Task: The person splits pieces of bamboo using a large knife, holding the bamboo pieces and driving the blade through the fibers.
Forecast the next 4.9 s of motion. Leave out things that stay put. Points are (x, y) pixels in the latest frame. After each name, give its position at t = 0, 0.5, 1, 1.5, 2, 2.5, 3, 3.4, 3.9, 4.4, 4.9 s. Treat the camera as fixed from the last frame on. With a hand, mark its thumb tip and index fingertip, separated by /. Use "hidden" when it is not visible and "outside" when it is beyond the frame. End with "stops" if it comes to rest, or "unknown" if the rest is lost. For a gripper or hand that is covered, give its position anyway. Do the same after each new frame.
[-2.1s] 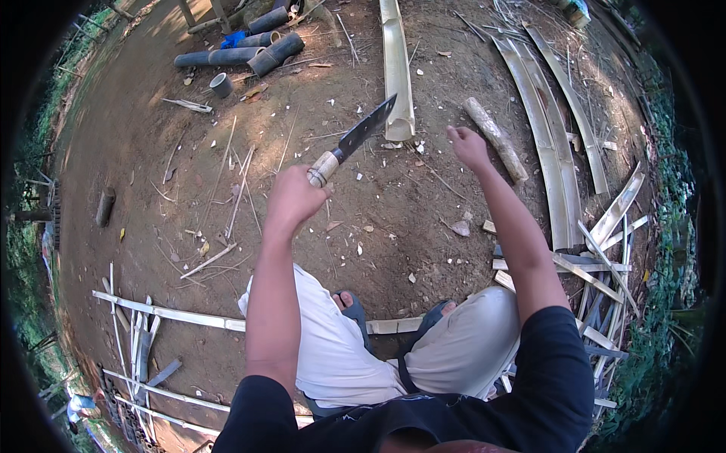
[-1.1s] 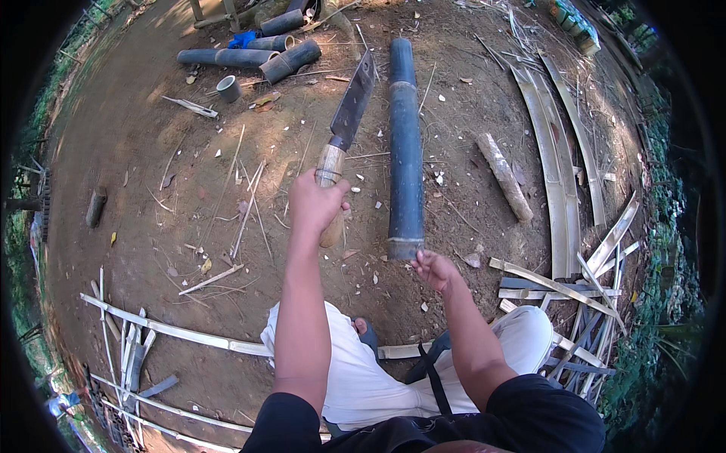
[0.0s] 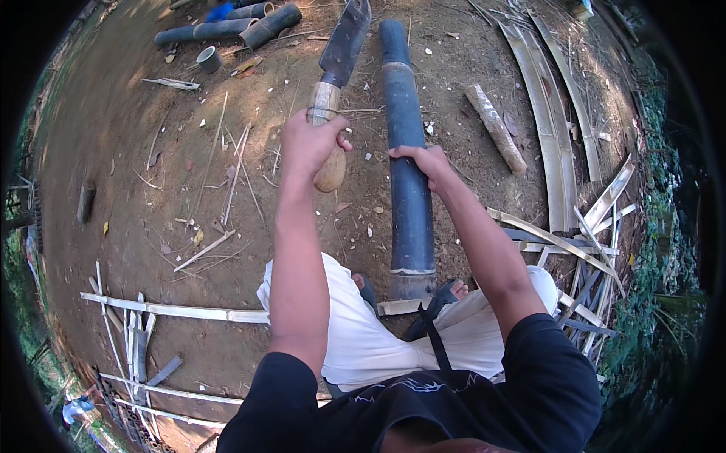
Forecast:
half-round bamboo section: (407, 159) outside outside outside hidden hidden hidden hidden hidden hidden outside
left hand: (341, 123)/(334, 124) (80, 59)/(86, 76) unknown
right hand: (395, 150)/(410, 153) outside (525, 9)/(511, 4) (538, 27)/(525, 21) unknown

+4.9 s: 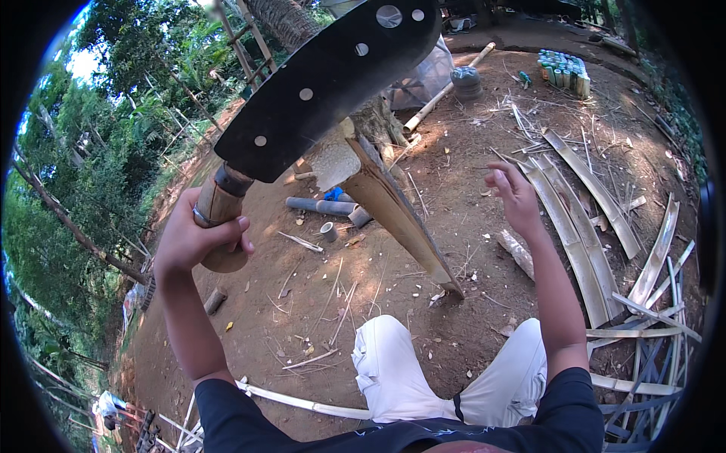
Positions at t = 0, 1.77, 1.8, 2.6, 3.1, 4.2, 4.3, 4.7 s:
large knife with wooden handle: (278, 125) (335, 135) (338, 138) (389, 157) (396, 175) (427, 217) (428, 224) (433, 231)
half-round bamboo section: (391, 210) (327, 152) (330, 156) (391, 138) (399, 153) (445, 157) (451, 159) (453, 169)
wooden log club: (517, 254) hidden hidden hidden hidden outside hidden (536, 129)
left hand: (244, 224)/(232, 215) (271, 212)/(283, 200) (272, 214)/(283, 202) (332, 219)/(336, 199) (355, 226)/(354, 215) (392, 257)/(394, 250) (395, 260)/(399, 252) (409, 258)/(413, 250)

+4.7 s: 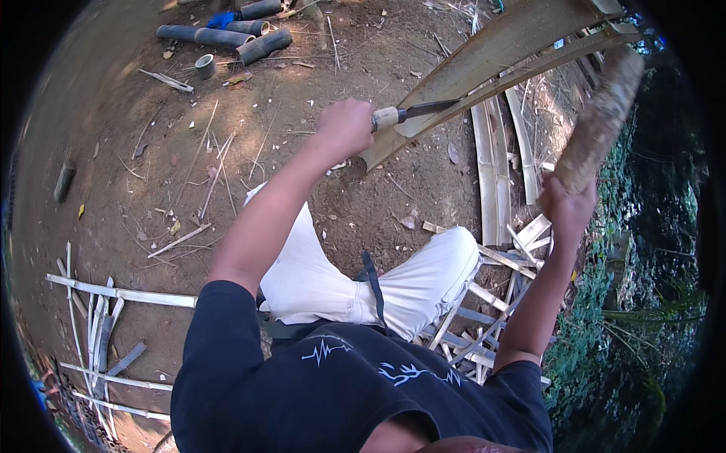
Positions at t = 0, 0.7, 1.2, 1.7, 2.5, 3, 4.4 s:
large knife with wooden handle: (408, 112) (402, 127) (392, 135) (383, 136) (386, 147) (374, 155) (361, 128)
half-round bamboo section: (476, 66) (485, 78) (479, 77) (479, 76) (485, 86) (473, 82) (471, 166)
wooden log club: (596, 127) (630, 154) (617, 149) (542, 124) (512, 160) (515, 173) (344, 174)
left hand: (363, 133)/(369, 123) (355, 144)/(364, 136) (346, 148)/(355, 138) (346, 155)/(352, 147) (345, 163)/(345, 155) (342, 172)/(342, 166) (350, 155)/(346, 152)
right hand: (552, 179)/(568, 170) (578, 163)/(597, 166) (562, 173)/(578, 171) (515, 167)/(530, 160) (467, 186)/(487, 184) (451, 182)/(470, 179) (518, 261)/(509, 280)

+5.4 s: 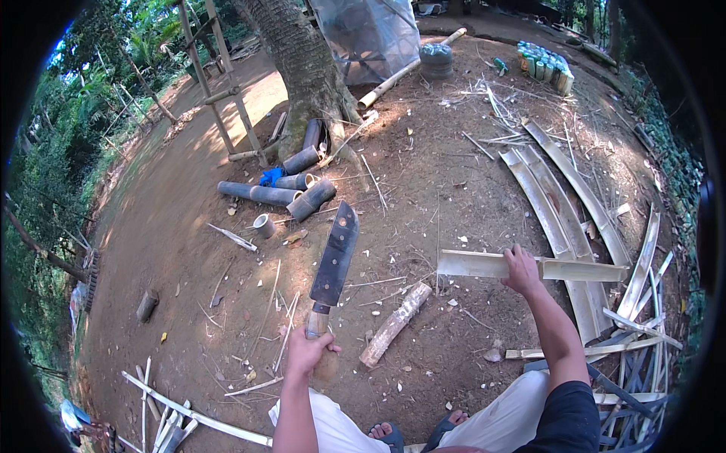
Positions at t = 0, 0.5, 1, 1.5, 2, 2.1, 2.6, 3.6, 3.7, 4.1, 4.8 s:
large knife with wooden handle: (327, 289) (201, 164) hidden hidden hidden hidden hidden hidden hidden hidden hidden
half-round bamboo section: (531, 268) (576, 24) (499, 114) (582, 143) (599, 175) (596, 182) (639, 222) (644, 206) (644, 201) (695, 223) hidden
wooden log club: (396, 325) (396, 325) (396, 325) (396, 325) (396, 325) (396, 325) (396, 325) (396, 325) (396, 325) (396, 325) (410, 315)
left hand: (331, 335)/(328, 333) (200, 231)/(233, 254) unknown
right hand: (507, 281)/(510, 254) (524, 92)/(596, 70) (425, 168)/(517, 148) (462, 175)/(549, 163) (463, 184)/(553, 173) (462, 185)/(551, 175) (475, 207)/(580, 198) (484, 209)/(564, 204) (482, 207)/(563, 203) (502, 242)/(595, 247) (383, 321)/(410, 323)

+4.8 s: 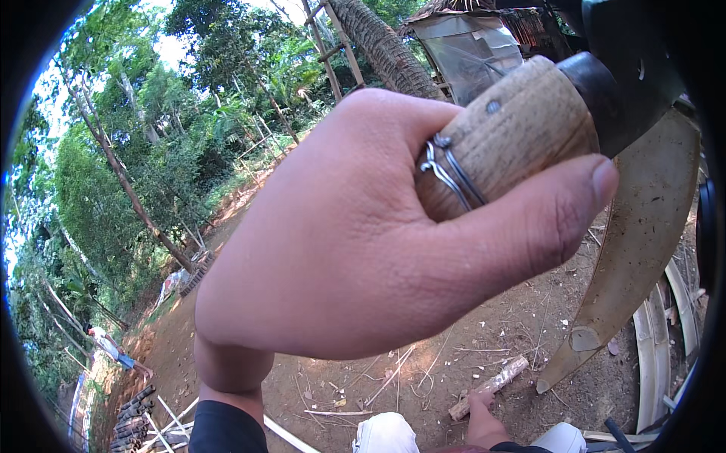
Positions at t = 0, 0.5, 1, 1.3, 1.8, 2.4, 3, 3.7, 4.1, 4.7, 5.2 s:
large knife with wooden handle: (618, 85) (527, 154) (571, 158) (597, 168) (590, 162) (550, 234) (574, 281) (556, 379) (546, 323) (566, 364) (545, 350)
half-round bamboo section: (630, 243) (560, 225) (586, 205) (610, 212) (591, 212) (557, 222) (588, 250) (643, 312) (585, 217) (649, 296) (612, 253)
wooden log club: (490, 387) (501, 451) hidden hidden hidden hidden hidden hidden (685, 158) (617, 307) hidden
left hand: (571, 161)/(500, 157) (507, 211)/(475, 236) (532, 222)/(493, 234) (580, 230)/(539, 226) (595, 244)/(553, 238) (534, 307)/(510, 302) (547, 337)/(542, 331) (516, 414)/(516, 409) (522, 355)/(517, 350) (531, 385)/(530, 383) (512, 375)/(514, 370)
right hand: (466, 388)/(488, 394) outside unknown

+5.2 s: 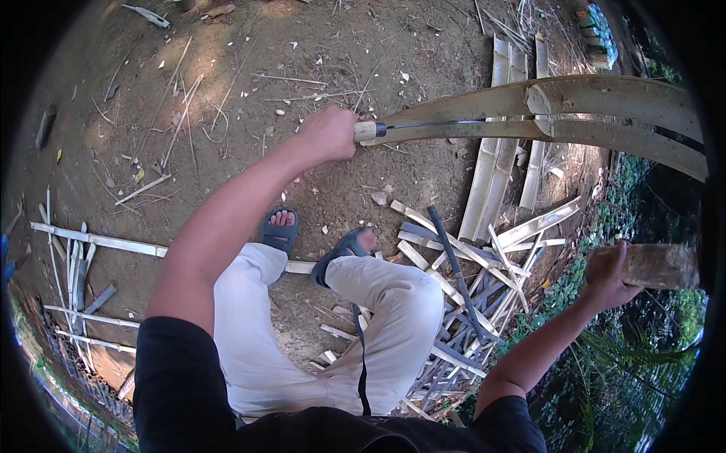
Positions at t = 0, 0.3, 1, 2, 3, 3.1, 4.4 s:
large knife with wooden handle: (397, 127) (390, 130) (352, 126) (346, 140) (258, 129) (245, 128) hidden
half-round bamboo section: (539, 97) (523, 108) (460, 72) (473, 66) (371, 39) (362, 37) (513, 8)
wooden log club: (647, 266) (454, 173) (450, 154) (422, 221) (431, 222) stops
left hand: (345, 143)/(348, 133) (340, 141)/(344, 134) (321, 147)/(319, 139) (309, 144)/(308, 137) (217, 150)/(214, 139) (210, 160)/(204, 148) (332, 94)/(277, 63)
right hand: (618, 243)/(635, 252) (450, 190)/(475, 177) (439, 188)/(464, 186) (387, 241)/(400, 242) (347, 90)/(362, 98) (329, 89)/(345, 97) (617, 94)/(596, 63)

